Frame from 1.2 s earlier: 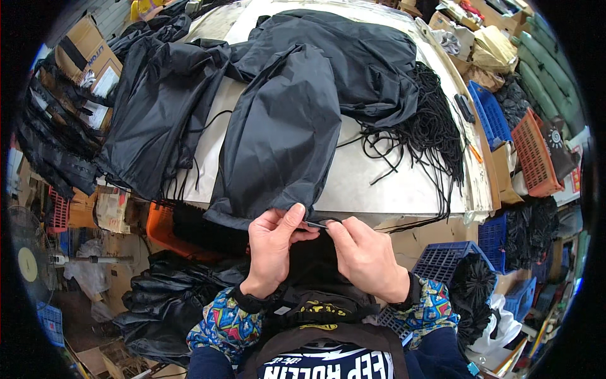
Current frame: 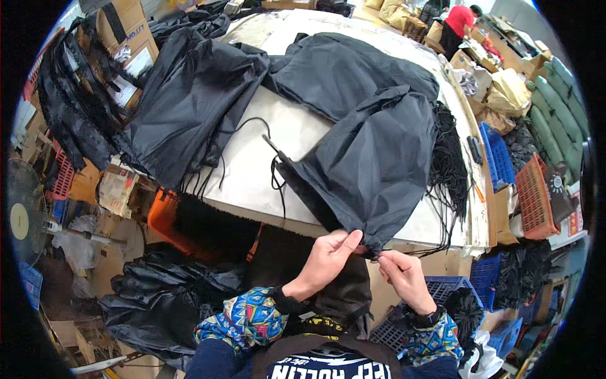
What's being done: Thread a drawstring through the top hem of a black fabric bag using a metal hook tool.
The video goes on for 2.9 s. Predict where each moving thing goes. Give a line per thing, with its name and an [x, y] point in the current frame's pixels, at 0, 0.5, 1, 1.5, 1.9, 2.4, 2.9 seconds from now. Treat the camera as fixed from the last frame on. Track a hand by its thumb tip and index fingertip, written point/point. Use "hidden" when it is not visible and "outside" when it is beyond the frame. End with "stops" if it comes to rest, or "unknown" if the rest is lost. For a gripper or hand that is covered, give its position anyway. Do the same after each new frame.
black fabric bag: [369, 171] [396, 151] [356, 156] stops
metal hook tool: [369, 256] [509, 183] [422, 200] [369, 207] [352, 211] [365, 239] [347, 245]
black drawstring: [278, 180] [499, 198] [391, 250] [370, 240] [347, 215] [357, 216] [362, 222]
left hand: [362, 237]/[366, 247] [346, 225]/[348, 217] [273, 256]/[282, 250] [347, 286]/[349, 277] [326, 228]/[328, 241] [335, 225]/[338, 228] [339, 227]/[341, 231]
right hand: [381, 261]/[377, 261] [495, 205]/[498, 170] [482, 271]/[478, 266] [371, 217]/[364, 220] [360, 220]/[352, 223] [374, 249]/[373, 242] [353, 256]/[356, 249]

